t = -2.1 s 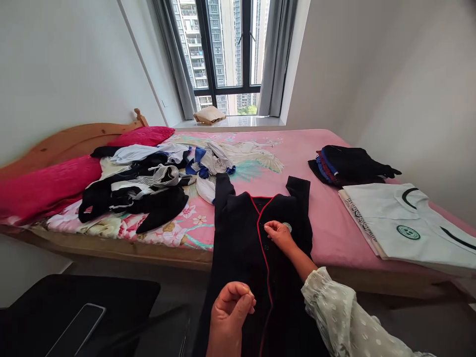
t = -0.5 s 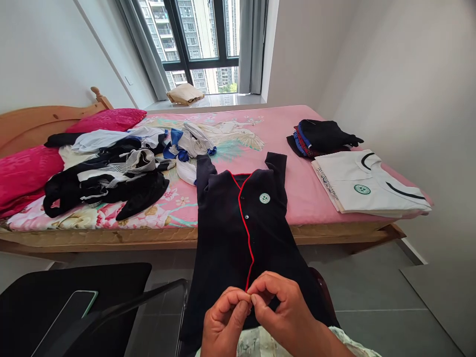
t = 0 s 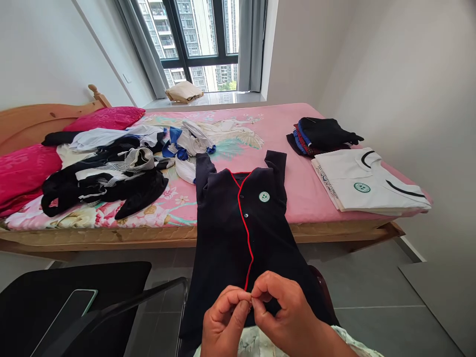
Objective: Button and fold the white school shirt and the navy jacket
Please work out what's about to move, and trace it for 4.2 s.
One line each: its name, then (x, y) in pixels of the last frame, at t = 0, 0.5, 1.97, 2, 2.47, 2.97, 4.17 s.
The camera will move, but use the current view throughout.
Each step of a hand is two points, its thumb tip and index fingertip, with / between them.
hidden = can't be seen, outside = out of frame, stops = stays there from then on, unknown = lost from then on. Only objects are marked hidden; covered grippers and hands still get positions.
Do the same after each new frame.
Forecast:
left hand: (249, 302)/(253, 303) (250, 305)/(254, 301) (197, 326)/(198, 313) (194, 326)/(198, 314) (182, 323)/(192, 295) (173, 345)/(178, 313) (248, 301)/(255, 302)
right hand: (257, 300)/(257, 304) (262, 297)/(260, 306) (313, 312)/(313, 281) (314, 315)/(313, 283) (329, 316)/(312, 286) (347, 329)/(326, 293) (267, 289)/(274, 292)

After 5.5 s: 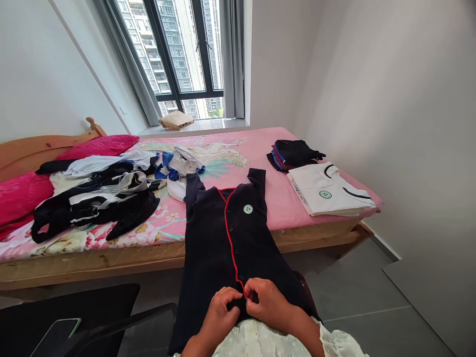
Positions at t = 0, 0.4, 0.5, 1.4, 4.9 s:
navy jacket with red trim: (233, 250) (232, 251) (233, 252) (232, 253) (236, 265)
left hand: (233, 310)/(244, 305) (241, 298)/(240, 304) (239, 299)/(239, 302) (214, 318)/(219, 290) (131, 332)/(148, 314)
right hand: (253, 302)/(248, 301) (251, 301)/(248, 304) (251, 300)/(249, 303) (261, 294)/(259, 292) (331, 289)/(315, 278)

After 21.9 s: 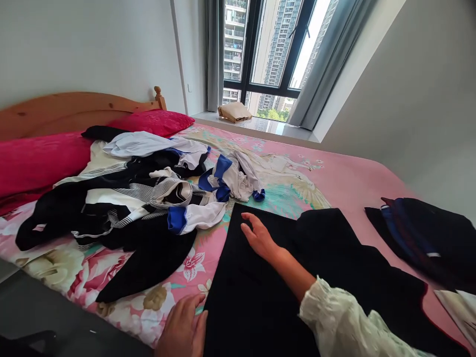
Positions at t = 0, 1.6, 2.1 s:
navy jacket with red trim: (309, 288) (388, 325) (388, 317)
left hand: (207, 311)/(208, 296) (311, 329)/(315, 321) (320, 308)/(325, 307)

